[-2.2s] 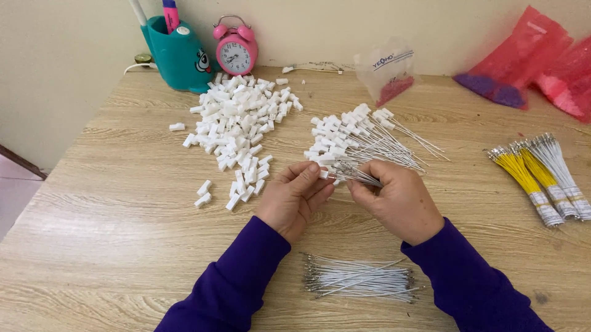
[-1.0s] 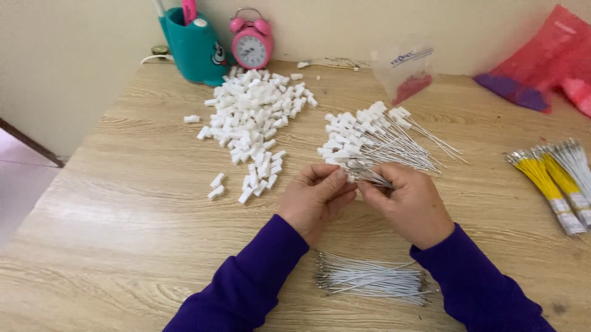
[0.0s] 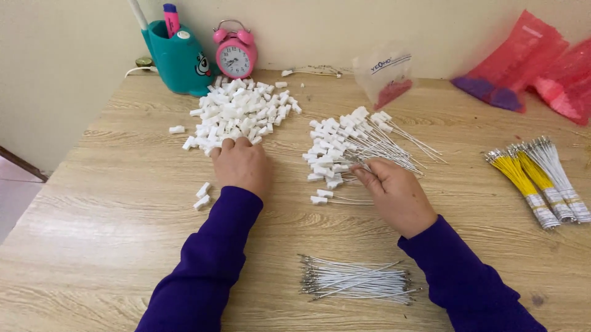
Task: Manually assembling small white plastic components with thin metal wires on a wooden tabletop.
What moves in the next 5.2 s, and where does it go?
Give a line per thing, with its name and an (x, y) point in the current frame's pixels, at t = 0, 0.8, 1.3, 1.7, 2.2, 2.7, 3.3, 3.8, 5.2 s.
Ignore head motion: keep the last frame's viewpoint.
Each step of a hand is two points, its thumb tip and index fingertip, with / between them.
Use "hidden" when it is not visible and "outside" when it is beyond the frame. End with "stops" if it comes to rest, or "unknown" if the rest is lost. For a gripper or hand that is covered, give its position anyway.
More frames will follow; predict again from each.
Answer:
small bunch of thin metal-tipped wires: (361, 163) (362, 165) (366, 168) (362, 176) (359, 177) (361, 175) (355, 181) (360, 174) (358, 182)
white plastic connector: hidden hidden hidden hidden hidden (318, 184) (332, 193) (330, 183) (323, 187)
left hand: (262, 158)/(255, 156) (266, 161)/(261, 154) (287, 152)/(287, 142) (325, 181)/(324, 180) (326, 176)/(327, 182) (316, 181)/(322, 169) (324, 182)/(330, 179) (321, 182)/(325, 177) (314, 186)/(319, 180)
right hand: (360, 171)/(360, 177) (357, 170)/(356, 178) (354, 173)/(351, 173) (349, 181)/(345, 182) (347, 182)/(344, 182) (348, 180)/(346, 180) (339, 183)/(339, 181) (343, 175)/(343, 174) (351, 189)/(349, 187)

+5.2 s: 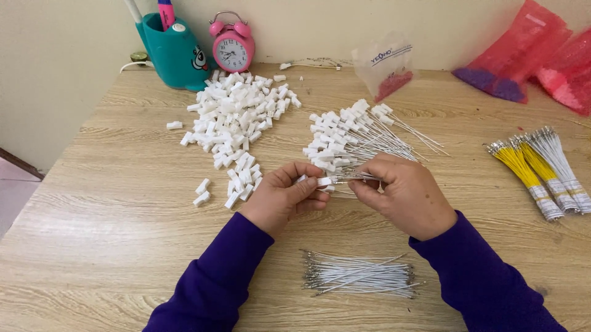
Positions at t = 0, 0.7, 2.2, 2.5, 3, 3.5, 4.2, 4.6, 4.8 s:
small bunch of thin metal-tipped wires: (360, 176) (352, 179) (365, 172) (368, 169) (369, 170) (369, 169) (355, 175) (353, 181) (349, 182)
left hand: (316, 181)/(320, 175) (318, 182)/(323, 177) (322, 171)/(327, 173) (309, 170)/(320, 163) (311, 163)/(326, 170) (311, 162)/(324, 170) (316, 166)/(325, 172) (322, 170)/(328, 176) (321, 169)/(328, 173)
right hand: (353, 184)/(351, 181) (345, 185)/(340, 180) (348, 180)/(346, 178) (351, 178)/(350, 179) (353, 177)/(349, 177) (355, 178)/(352, 175) (347, 180)/(346, 177) (342, 186)/(341, 182) (339, 189)/(338, 182)

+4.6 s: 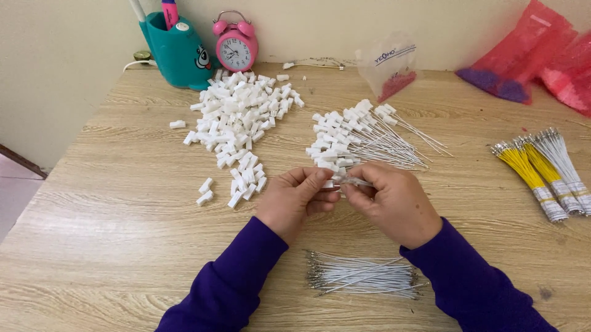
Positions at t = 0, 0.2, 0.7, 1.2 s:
small bunch of thin metal-tipped wires: (356, 182) (352, 182) (368, 154) (390, 139)
white plastic connector: (205, 184) (205, 184) (209, 175) (213, 166)
left hand: (326, 170)/(331, 176) (324, 169)/(331, 173) (216, 190)/(196, 172) (211, 172)/(213, 170)
right hand: (346, 187)/(344, 182) (343, 189)/(341, 182) (367, 158)/(361, 158) (389, 146)/(377, 147)

